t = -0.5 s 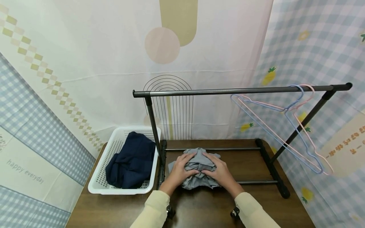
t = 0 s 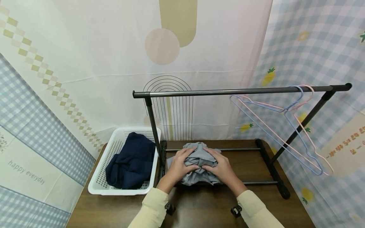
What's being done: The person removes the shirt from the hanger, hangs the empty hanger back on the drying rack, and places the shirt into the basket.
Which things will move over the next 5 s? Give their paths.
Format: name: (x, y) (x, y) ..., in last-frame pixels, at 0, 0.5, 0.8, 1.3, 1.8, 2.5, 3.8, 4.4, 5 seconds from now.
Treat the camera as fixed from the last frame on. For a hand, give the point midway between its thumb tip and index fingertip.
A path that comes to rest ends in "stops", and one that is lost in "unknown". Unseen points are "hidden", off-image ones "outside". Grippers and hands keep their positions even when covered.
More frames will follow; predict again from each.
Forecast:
gray shirt: (198, 164) (199, 158) (197, 154) (190, 151) (176, 153) (153, 161) (146, 167) (142, 163) (139, 159)
left hand: (199, 157) (199, 151) (198, 146) (190, 144) (176, 144) (154, 150) (143, 153) (133, 146) (128, 143)
right hand: (204, 157) (205, 151) (205, 147) (197, 144) (183, 144) (161, 149) (152, 154) (179, 159) (208, 158)

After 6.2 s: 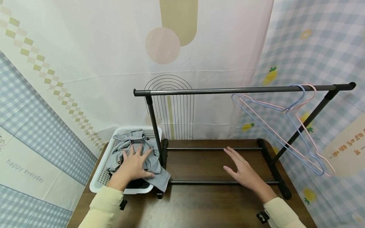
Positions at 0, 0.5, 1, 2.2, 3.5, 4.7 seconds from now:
left hand: (155, 161) (151, 166) (139, 153) (152, 147) (158, 169) (132, 149)

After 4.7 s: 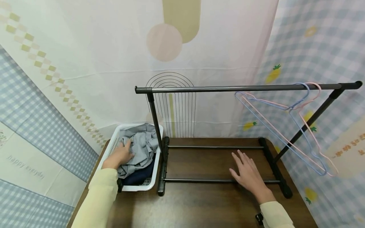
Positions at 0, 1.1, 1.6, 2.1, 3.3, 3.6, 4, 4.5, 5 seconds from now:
left hand: (134, 147) (136, 154) (137, 131) (145, 136) (157, 136) (156, 142) (155, 145) (148, 140) (140, 154)

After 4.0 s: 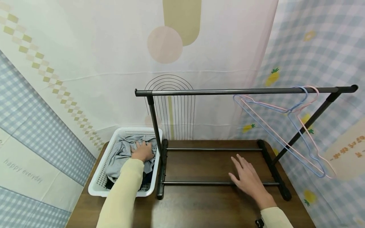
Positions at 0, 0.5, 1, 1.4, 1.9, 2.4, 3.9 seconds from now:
gray shirt: (131, 156) (133, 157) (137, 156) (139, 156) (137, 156) stops
left hand: (154, 148) (147, 142) (139, 156) (139, 157) (136, 157) (128, 172) (133, 149)

